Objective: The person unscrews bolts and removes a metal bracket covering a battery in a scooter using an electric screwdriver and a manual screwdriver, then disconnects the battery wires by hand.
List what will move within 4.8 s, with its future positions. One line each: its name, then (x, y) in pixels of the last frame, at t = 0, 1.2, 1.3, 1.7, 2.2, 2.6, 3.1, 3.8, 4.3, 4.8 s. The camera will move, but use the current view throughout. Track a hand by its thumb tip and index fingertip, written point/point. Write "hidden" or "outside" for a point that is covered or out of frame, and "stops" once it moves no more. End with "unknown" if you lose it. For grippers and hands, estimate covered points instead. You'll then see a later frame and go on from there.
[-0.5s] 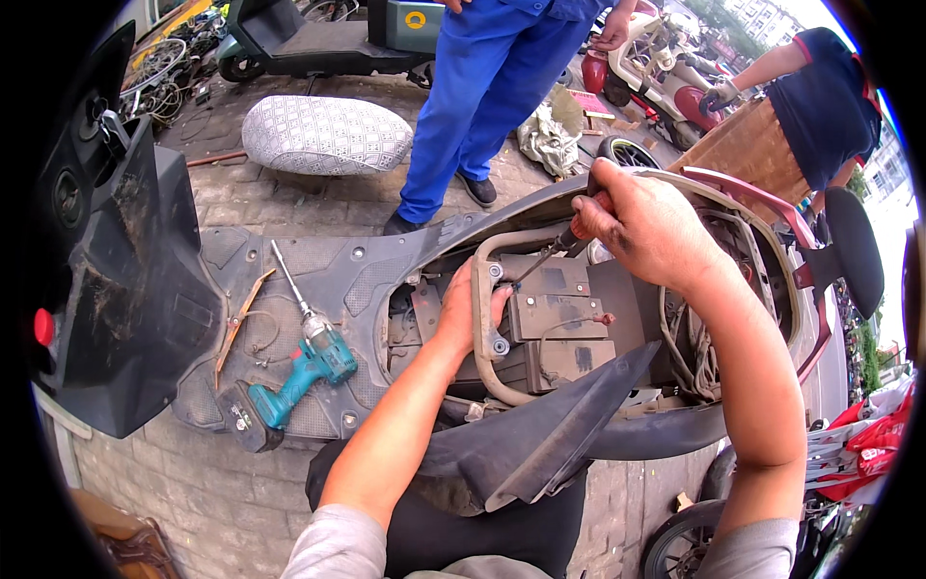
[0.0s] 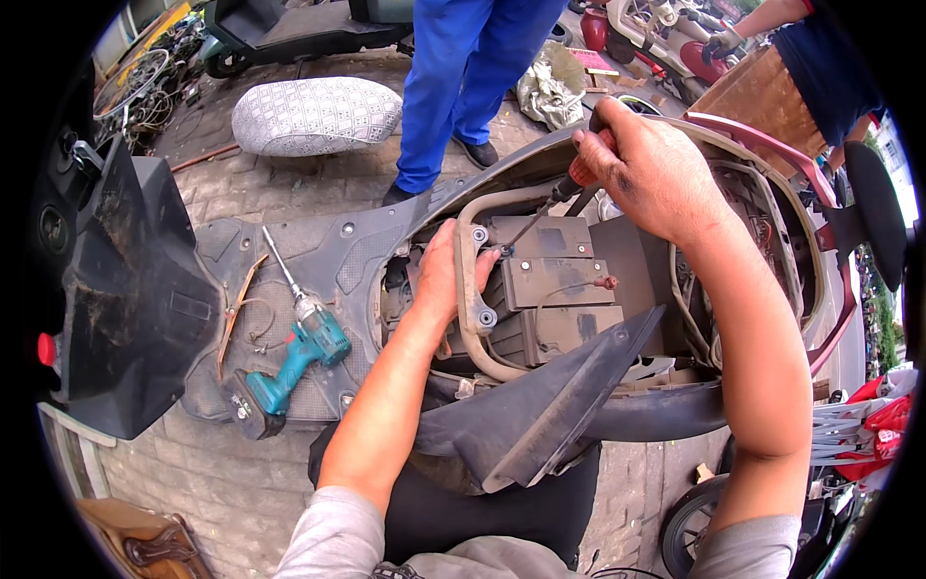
red-handled manual screwdriver: (563, 191) (556, 188) (556, 191) (551, 198) (552, 199) (566, 186) (549, 194) (573, 154) (579, 163) (574, 164)
battery wire with terminal connector: (501, 252) (508, 250) (505, 248) (507, 250) (505, 253) (506, 249) (512, 253) (405, 256) (393, 264) (400, 264)
left hand: (492, 255)/(484, 237) (507, 258)/(502, 237) (506, 256)/(500, 235) (503, 253)/(498, 235) (497, 255)/(496, 235) (498, 253)/(496, 234) (505, 259)/(501, 239) (356, 241)/(366, 235) (364, 250)/(368, 244) (366, 253)/(377, 250)
right hand: (590, 146)/(605, 134) (585, 150)/(597, 134) (589, 149)/(601, 132) (582, 151)/(596, 137) (581, 158)/(590, 136) (602, 163)/(602, 137) (577, 164)/(584, 134) (606, 119)/(615, 101) (611, 135)/(621, 116) (595, 131)/(610, 117)

